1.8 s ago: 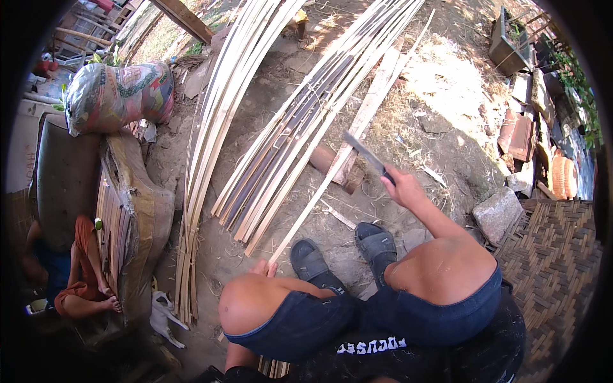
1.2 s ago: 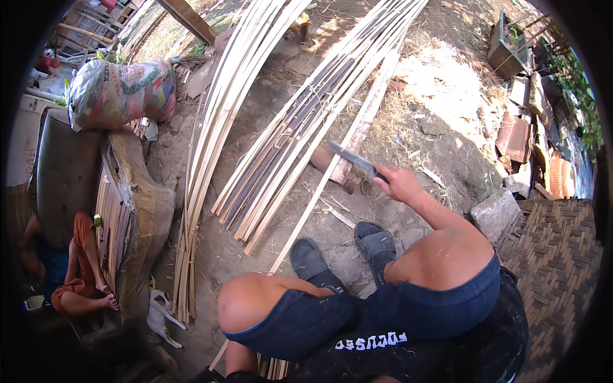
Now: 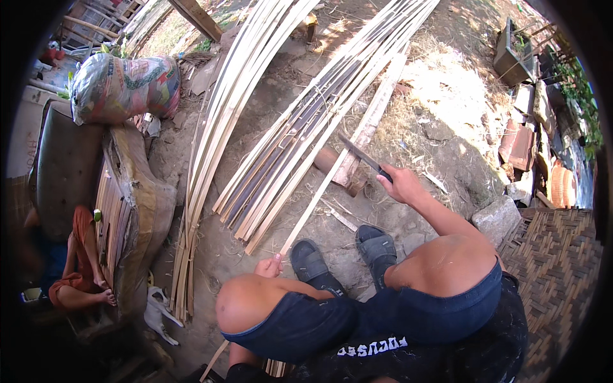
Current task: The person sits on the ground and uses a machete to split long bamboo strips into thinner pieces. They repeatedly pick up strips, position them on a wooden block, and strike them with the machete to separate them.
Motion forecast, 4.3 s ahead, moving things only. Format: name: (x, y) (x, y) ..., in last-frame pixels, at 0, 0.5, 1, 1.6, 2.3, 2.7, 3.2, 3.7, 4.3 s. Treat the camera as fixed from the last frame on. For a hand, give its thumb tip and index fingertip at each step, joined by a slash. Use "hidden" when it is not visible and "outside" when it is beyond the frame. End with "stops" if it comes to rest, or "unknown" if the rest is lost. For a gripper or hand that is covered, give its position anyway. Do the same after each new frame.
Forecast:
machete with black handle: (364, 157) (332, 208) (369, 158) (351, 172) (382, 147) (361, 169) (328, 215) (349, 184) (418, 181)
long thin bamboo strip: (295, 233) (301, 225) (282, 247) (288, 231) (282, 244) (273, 253) (296, 224) (297, 233) (221, 288)
left hand: (277, 256)/(279, 271) (296, 232)/(297, 241) (277, 250)/(276, 261) (281, 249)/(282, 252) (279, 246)/(280, 256) (271, 253)/(272, 264) (302, 226)/(297, 229) (301, 229)/(301, 238) (294, 204)/(300, 210)
right hand: (381, 177)/(382, 165) (364, 211)/(364, 198) (383, 185)/(384, 174) (377, 191)/(378, 179) (392, 170)/(394, 158) (388, 178)/(389, 166) (365, 215)/(363, 200) (371, 208)/(373, 195) (407, 165)/(410, 158)

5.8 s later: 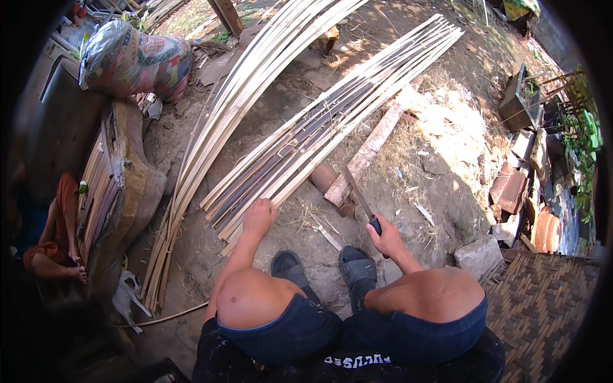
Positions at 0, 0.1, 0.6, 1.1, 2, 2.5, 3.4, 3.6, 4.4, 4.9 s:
machete with black handle: (361, 200) (362, 201) (342, 207) (314, 252) (316, 252) (314, 247) (362, 170) (360, 168) (350, 177) (332, 208)
long pale bamboo strip: (321, 153) (321, 155) (327, 76) (366, 147) (345, 131) (355, 126) (383, 135) (386, 137) stops
left hand: (275, 209)/(267, 204) (274, 205)/(264, 200) (262, 132)/(264, 138) (334, 173)/(328, 180) (291, 176)/(287, 172) (340, 138)/(335, 145) (377, 143)/(373, 141) (384, 146)/(382, 145) stops
right hand: (369, 228)/(375, 214) (370, 229)/(375, 214) (353, 241)/(361, 224) (345, 268)/(341, 253) (344, 268)/(340, 255) (347, 262)/(341, 245) (382, 201)/(379, 205) (375, 207)/(374, 210) (358, 242)/(356, 246) (358, 239)/(355, 239)

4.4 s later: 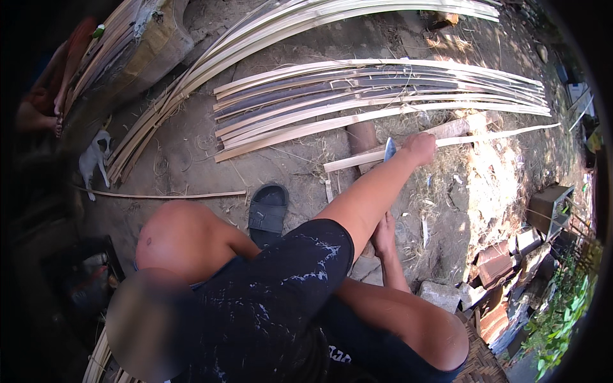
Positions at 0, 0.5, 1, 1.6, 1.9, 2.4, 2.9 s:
machete with black handle: (389, 154) (352, 171) (350, 168) (411, 175) (411, 174) (452, 174) (373, 172)
long pale bamboo strip: (437, 143) (438, 143) (435, 143) (416, 148) (422, 151) (417, 148) (405, 152)
left hand: (430, 151)/(429, 147) (433, 149)/(431, 145) (432, 148)/(429, 148) (322, 150)/(307, 145) (301, 170)/(298, 175) (295, 174)/(290, 180) (303, 168)/(300, 182)
right hand: (357, 222)/(351, 223) (359, 219)/(354, 216) (350, 224)/(347, 220) (400, 213)/(415, 200) (391, 202)/(400, 195) (437, 200)/(440, 197) (393, 199)/(399, 196)

